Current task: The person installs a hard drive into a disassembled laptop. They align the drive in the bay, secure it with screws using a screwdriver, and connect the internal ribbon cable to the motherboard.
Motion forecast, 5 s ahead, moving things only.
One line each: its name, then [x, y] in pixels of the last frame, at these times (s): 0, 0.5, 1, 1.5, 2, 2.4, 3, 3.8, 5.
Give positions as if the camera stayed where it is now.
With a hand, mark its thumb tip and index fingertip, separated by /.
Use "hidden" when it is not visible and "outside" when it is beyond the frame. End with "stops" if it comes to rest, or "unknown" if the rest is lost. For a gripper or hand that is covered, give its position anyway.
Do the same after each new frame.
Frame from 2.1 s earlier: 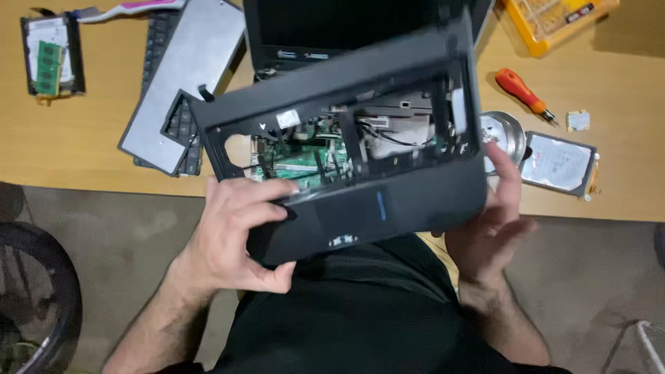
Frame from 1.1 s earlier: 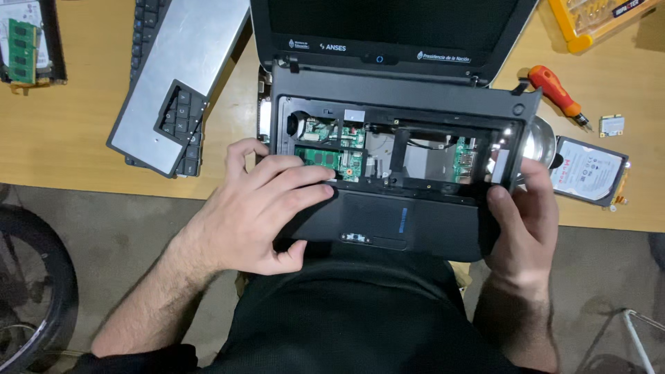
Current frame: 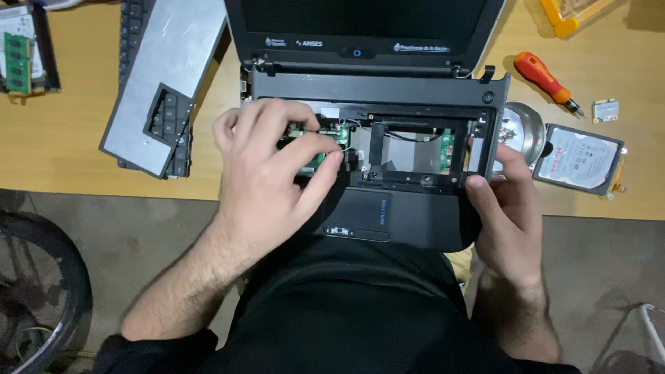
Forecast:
black palm rest cover with touchpad: [372, 158] [359, 157] [361, 150] [358, 147] [356, 148] [355, 149] [354, 151] [356, 147] [351, 143]
thin black and grey antenna wires: [359, 135] [333, 133] [333, 131] [336, 126] [375, 120] stops
left hand: [336, 151]/[330, 154] [295, 170]/[299, 171] [286, 157]/[291, 158] [279, 153]/[288, 151] [289, 206]/[219, 100] [304, 238]/[231, 130] [314, 229]/[236, 133] [305, 227]/[240, 138] [289, 229]/[239, 142]
right hand: [476, 182]/[485, 146] [452, 203]/[481, 125] [440, 218]/[482, 122] [430, 201]/[462, 126] [430, 202]/[463, 125] [444, 194]/[466, 119] [415, 204]/[453, 128] [423, 236]/[438, 169] [424, 236]/[442, 172]

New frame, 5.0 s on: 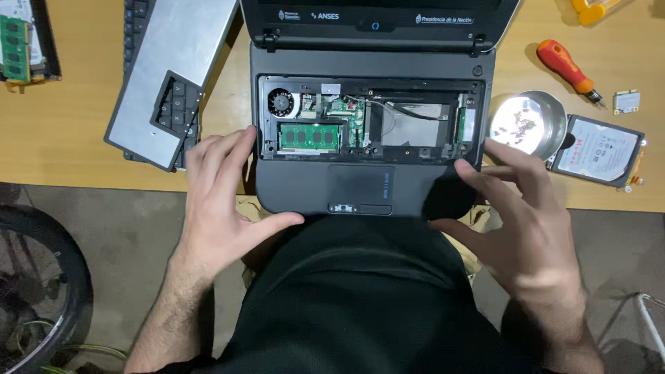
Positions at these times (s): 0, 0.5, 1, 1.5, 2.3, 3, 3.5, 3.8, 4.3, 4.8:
black palm rest cover with touchpad: [366, 133] [365, 131] [370, 130] [371, 131] [355, 152] [351, 170] [356, 172] [360, 172] [360, 172] [350, 166]
open black laptop: [374, 55] [374, 55] [374, 55] [374, 55] [374, 55] [358, 102] [360, 100] [361, 100] [361, 100] [359, 95]
thin black and grey antenna wires: [393, 107] [393, 107] [380, 101] [382, 101] [385, 137] [385, 137] [382, 147] stops
left hand: [303, 222]/[252, 131] [305, 223]/[252, 130] [309, 224]/[250, 139] [309, 217]/[253, 132] [277, 235]/[233, 162] [273, 240]/[284, 236] [274, 238]/[283, 247] [276, 241]/[287, 230] [279, 249]/[286, 239] [275, 237]/[290, 235]
right hand: [441, 229]/[463, 163] [442, 228]/[468, 159] [380, 120]/[375, 92] [384, 110]/[376, 89] [437, 237]/[466, 198] [447, 244]/[464, 233] [386, 160]/[395, 148] [388, 152]/[396, 160] [411, 185]/[423, 164] [437, 234]/[423, 235]

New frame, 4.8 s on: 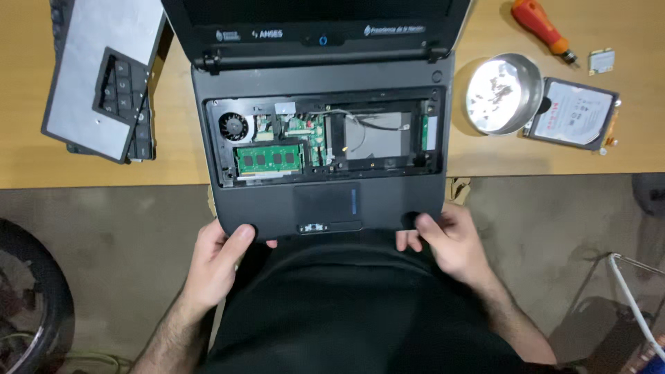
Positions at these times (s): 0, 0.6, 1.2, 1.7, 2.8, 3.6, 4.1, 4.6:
black palm rest cover with touchpad: [325, 149] [319, 157] [321, 157] [324, 198] [333, 222] [340, 222] [345, 226] [344, 227]
open black laptop: [324, 69] [321, 78] [328, 75] [320, 139] [332, 165] [336, 161] [343, 163] [345, 164]
left hand: [252, 229]/[267, 225] [224, 217]/[247, 210] [212, 81]/[145, 8] [206, 138]/[164, 85] [241, 159]/[191, 106] [229, 157]/[208, 93] [253, 172]/[235, 117] [276, 169]/[250, 121]
right hand: [418, 213]/[404, 215] [412, 212]/[407, 240] [423, 132]/[453, 76] [442, 129]/[453, 70] [434, 154]/[422, 114] [443, 153]/[431, 134] [434, 169]/[437, 97] [413, 169]/[452, 89]

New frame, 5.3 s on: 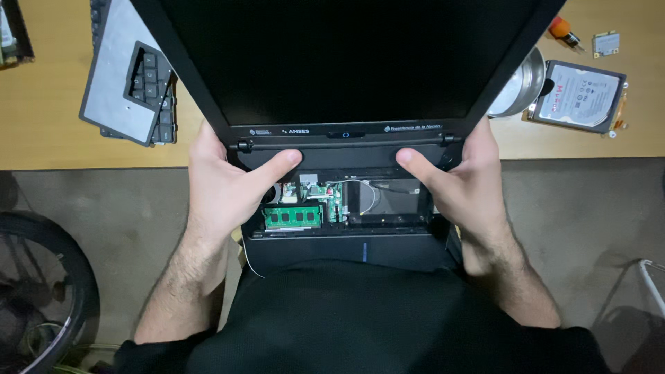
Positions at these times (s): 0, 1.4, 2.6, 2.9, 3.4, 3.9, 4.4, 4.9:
black palm rest cover with touchpad: [347, 212] [344, 212] [326, 164] [330, 161] [328, 159] [336, 151] [341, 147] [337, 155]
open black laptop: [346, 152] [342, 153] [323, 83] [323, 83] [323, 83] [323, 83] [323, 83] [335, 82]
left hand: [293, 154]/[253, 120] [290, 163]/[249, 113] [277, 92]/[174, 11] [325, 152]/[318, 102] [313, 146]/[313, 106] [242, 213]/[260, 208] [251, 250]/[222, 205] [257, 211]/[276, 236]
right hand: [402, 152]/[433, 93] [399, 162]/[441, 87] [365, 130]/[400, 48] [321, 187]/[339, 105] [323, 210]/[331, 103] [412, 213]/[412, 207] [464, 198]/[462, 199] [435, 193]/[440, 232]

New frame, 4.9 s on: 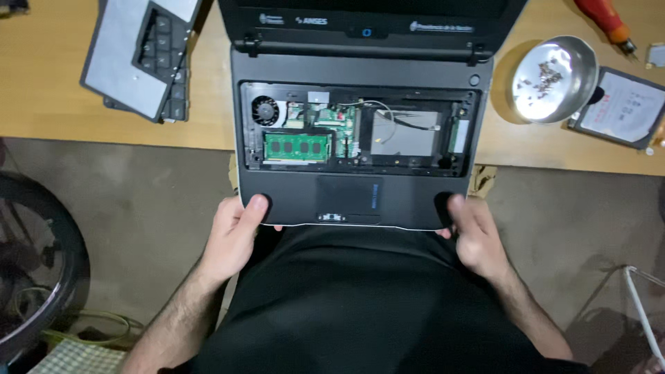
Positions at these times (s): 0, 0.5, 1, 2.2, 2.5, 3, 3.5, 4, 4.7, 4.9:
black palm rest cover with touchpad: [355, 143] [367, 111] stops
open black laptop: [365, 62] [372, 29] stops
red and orange screwdriver: [605, 21] [605, 21] [605, 21] [605, 21] [595, 21] [486, 108] [445, 41] [427, 97] [422, 102] [427, 98]
left hand: [264, 196]/[282, 223] [290, 200]/[295, 218] [283, 255]/[269, 267] [355, 163]/[345, 135] [359, 171]/[347, 126] [364, 171]/[348, 127] [370, 173]/[351, 113] [369, 177]/[350, 122] stops
right hand: [451, 191]/[451, 231] [495, 200]/[487, 240] [485, 291]/[442, 298] [599, 28]/outside [599, 31]/[594, 15] [483, 132]/[473, 111] [417, 110]/[443, 53] [389, 138]/[400, 112] stops

